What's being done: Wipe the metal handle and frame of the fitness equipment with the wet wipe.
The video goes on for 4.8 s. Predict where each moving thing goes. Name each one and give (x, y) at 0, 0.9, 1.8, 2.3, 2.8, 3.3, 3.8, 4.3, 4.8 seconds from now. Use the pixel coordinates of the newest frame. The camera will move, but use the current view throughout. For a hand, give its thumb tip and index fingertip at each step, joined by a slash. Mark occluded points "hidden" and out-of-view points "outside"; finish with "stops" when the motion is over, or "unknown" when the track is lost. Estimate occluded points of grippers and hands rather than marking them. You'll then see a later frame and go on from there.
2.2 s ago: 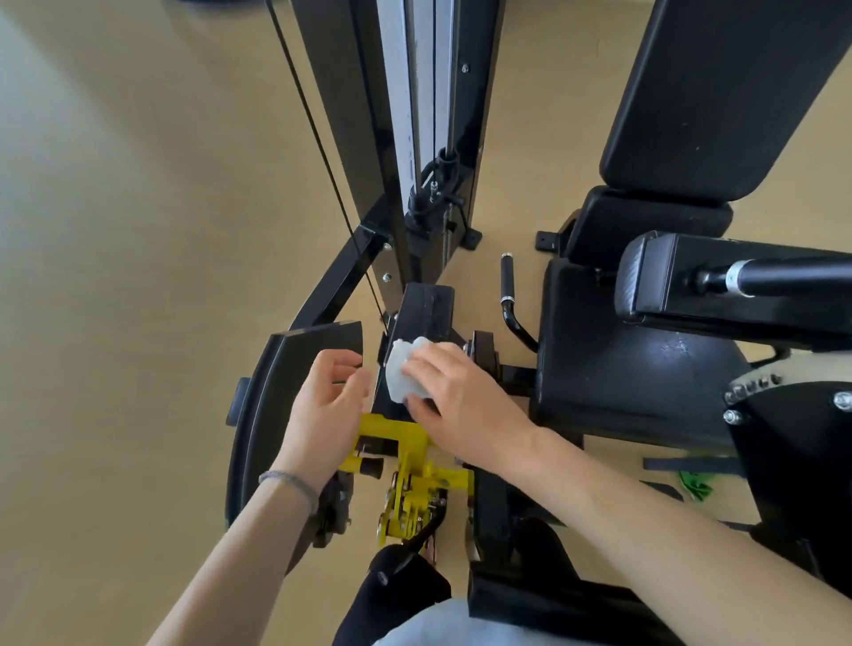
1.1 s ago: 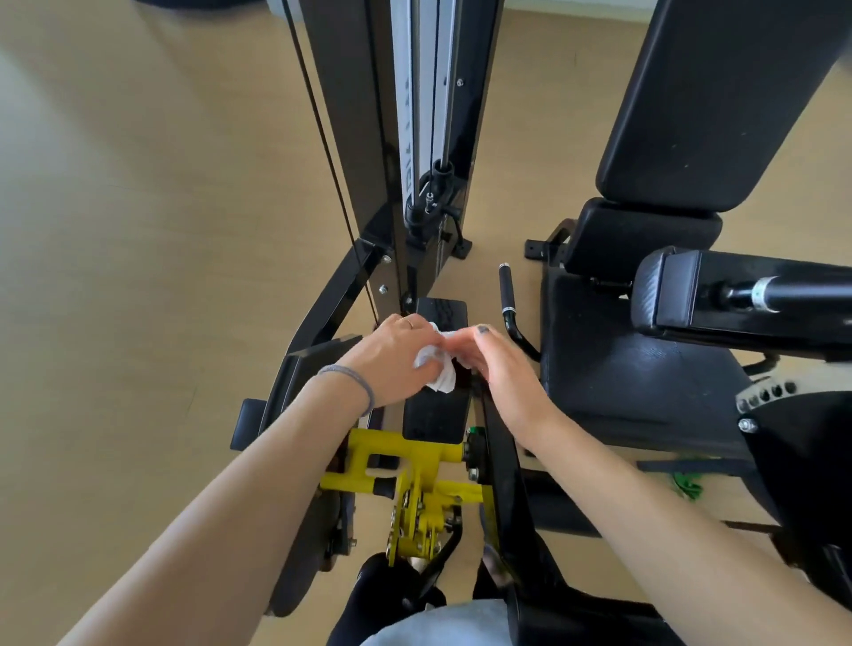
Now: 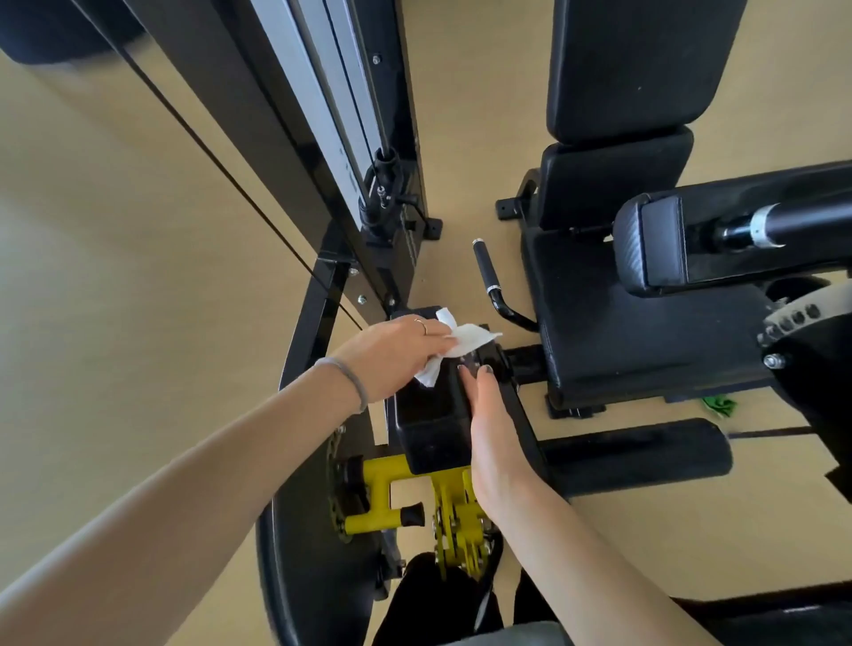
white wet wipe: (451, 345) (406, 446) (463, 413) (463, 441) (490, 464) (738, 249) (709, 269) (762, 381) outside
left hand: (420, 354)/(446, 339) (390, 431)/(393, 437) (451, 411)/(447, 437) (467, 429)/(456, 447) (480, 458)/(476, 477) (718, 223)/(707, 262) (692, 255)/(678, 278) (752, 361)/(745, 379) outside
right hand: (477, 369)/(447, 362) (465, 365)/(452, 376) (484, 366)/(446, 378) (494, 378)/(456, 396) (554, 384)/(515, 412) (808, 297)/(778, 274) outside outside outside

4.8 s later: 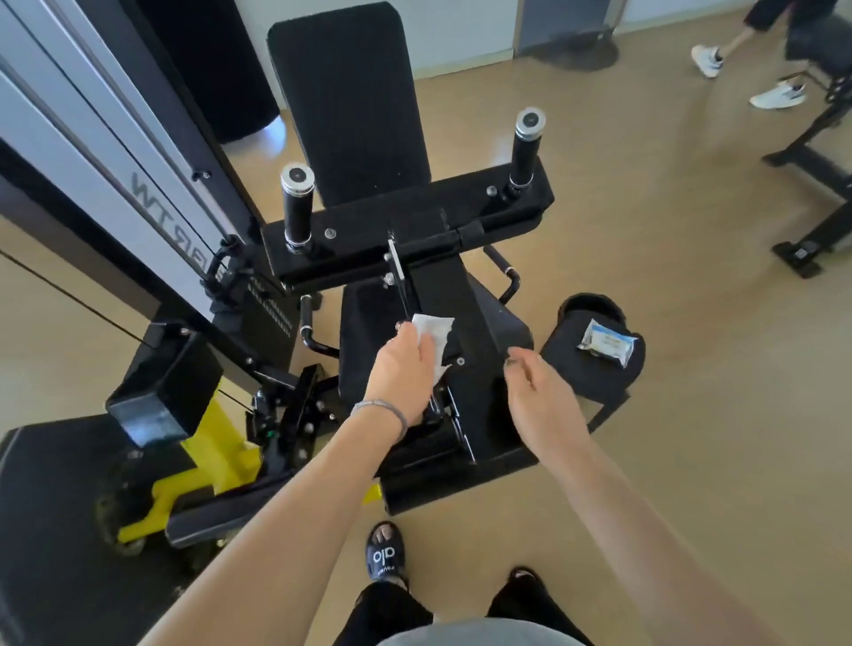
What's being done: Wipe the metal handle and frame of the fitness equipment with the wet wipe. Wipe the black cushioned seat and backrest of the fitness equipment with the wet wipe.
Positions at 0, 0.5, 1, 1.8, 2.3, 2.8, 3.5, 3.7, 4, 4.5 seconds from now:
white wet wipe: (431, 344) (504, 540) (488, 393) (728, 305) (766, 222) (779, 145) (704, 78) (665, 66) (601, 64) (544, 61)
left hand: (427, 330)/(421, 344) (497, 498)/(490, 532) (457, 411)/(462, 392) (731, 287)/(715, 308) (743, 194)/(732, 220) (749, 132)/(747, 136) (687, 85)/(684, 82) (647, 69)/(641, 77) (583, 64)/(578, 72) (546, 75)/(542, 76)
right hand: (517, 357)/(508, 343) (570, 401)/(551, 383) (606, 370)/(579, 372) (773, 266)/(735, 282) (793, 177)/(768, 205) (796, 103)/(784, 118) (704, 44)/(703, 63) (659, 36)/(669, 42) (592, 41)/(603, 45) (536, 41)/(538, 50)

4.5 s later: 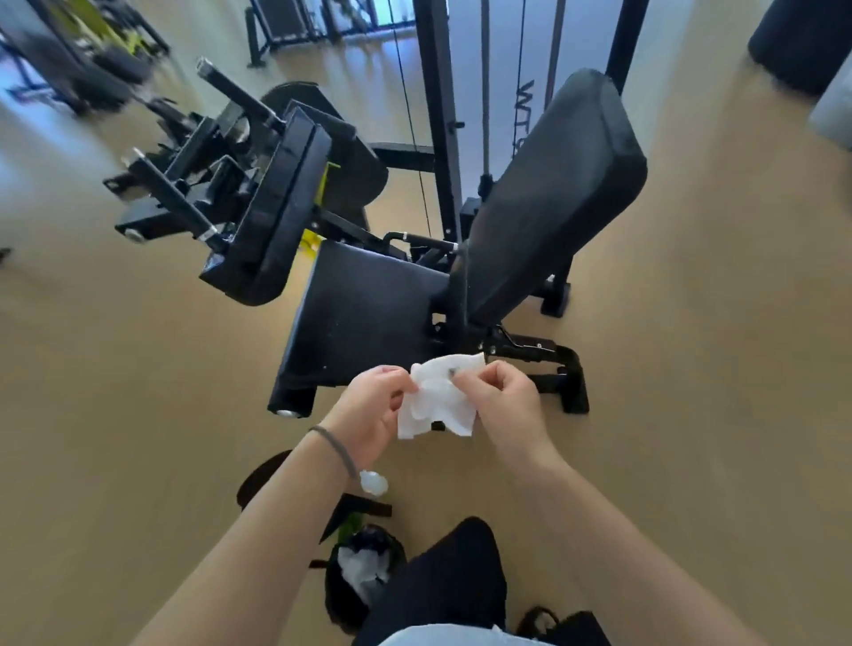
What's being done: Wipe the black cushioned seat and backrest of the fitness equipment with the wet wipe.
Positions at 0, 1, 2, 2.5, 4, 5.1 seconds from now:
white wet wipe: (439, 396) (342, 227) (278, 207) (294, 188) (305, 130) (338, 129)
left hand: (415, 391)/(417, 385) (197, 198)/(187, 209) (186, 183)/(173, 195) (259, 151)/(256, 161) (274, 149)/(265, 163) (276, 151)/(264, 161)
right hand: (454, 370)/(467, 393) (343, 206)/(336, 218) (256, 227)/(268, 208) (279, 195)/(285, 181) (287, 134)/(294, 127) (329, 123)/(311, 139)

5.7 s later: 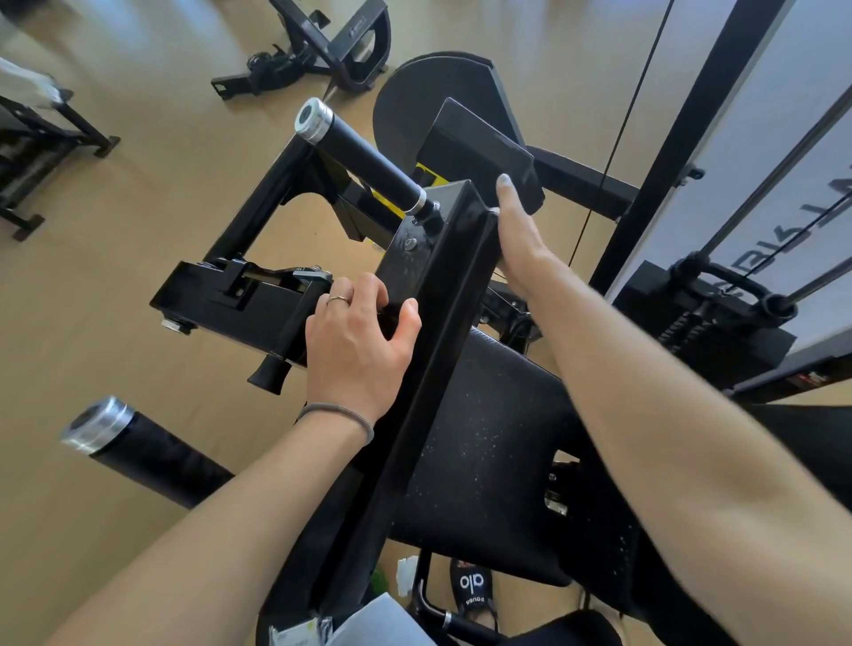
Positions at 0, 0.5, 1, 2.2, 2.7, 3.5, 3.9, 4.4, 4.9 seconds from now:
white wet wipe: (497, 220) (461, 366) (447, 380) (402, 518) (344, 624) (362, 609) (355, 606) (320, 617) (403, 528)
left hand: (407, 301)/(383, 310) (408, 300)/(383, 309) (407, 298)/(382, 307) (407, 298)/(381, 307) (377, 359)/(362, 350) (332, 439)/(349, 438) (329, 439)/(349, 437) (345, 435)/(359, 437) (343, 435)/(360, 438)
right hand: (503, 167)/(462, 224) (421, 371)/(415, 345) (406, 400)/(414, 352) (454, 450)/(372, 485) (404, 539)/(327, 559) (288, 630)/(288, 607) (400, 547)/(335, 539) (405, 527)/(327, 539) (389, 520)/(375, 493)

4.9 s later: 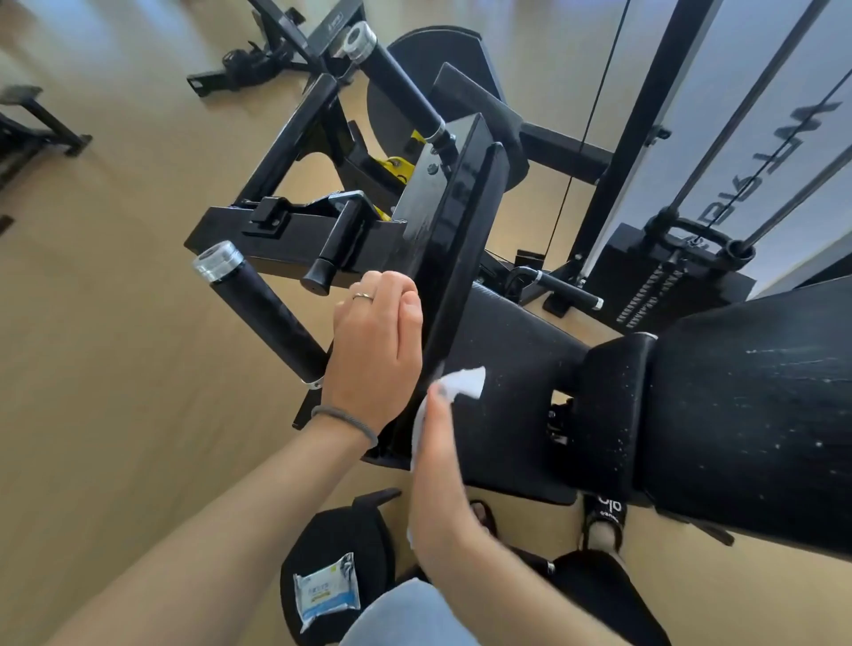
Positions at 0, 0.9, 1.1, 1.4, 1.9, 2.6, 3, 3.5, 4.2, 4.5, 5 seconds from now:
white wet wipe: (446, 397) (688, 391) outside outside outside outside outside outside outside outside outside
left hand: (403, 294)/(414, 304) (700, 311)/(688, 361) outside outside outside outside outside outside outside outside outside
right hand: (435, 385)/(417, 376) (838, 345)/(688, 354) outside outside outside outside outside outside outside outside outside

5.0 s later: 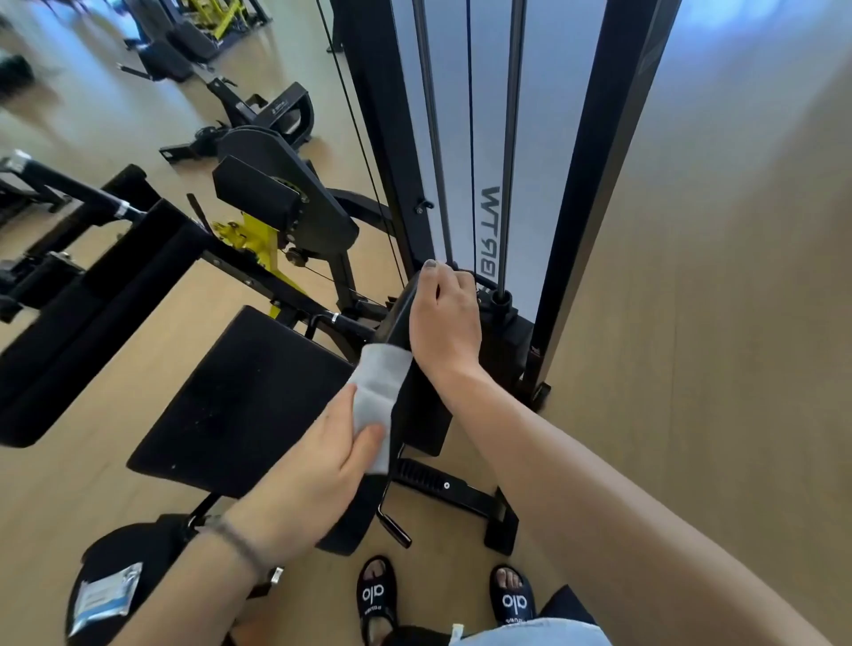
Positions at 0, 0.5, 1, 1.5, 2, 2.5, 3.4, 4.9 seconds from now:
white wet wipe: (377, 400) (336, 482) (346, 475) (362, 412) (365, 371) (348, 369) (331, 360) (376, 353)
left hand: (384, 414)/(384, 386) (335, 506)/(340, 449) (335, 498)/(334, 441) (358, 425)/(358, 377) (371, 378)/(371, 340) (345, 390)/(364, 352) (362, 407)/(383, 349) (389, 354)/(404, 352)
right hand: (433, 264)/(415, 274) (433, 269)/(426, 267) (438, 276)/(429, 268) (442, 275)/(433, 266) (446, 275)/(427, 268) (448, 273)/(429, 268) (441, 274)/(439, 272) (441, 265)/(431, 287)

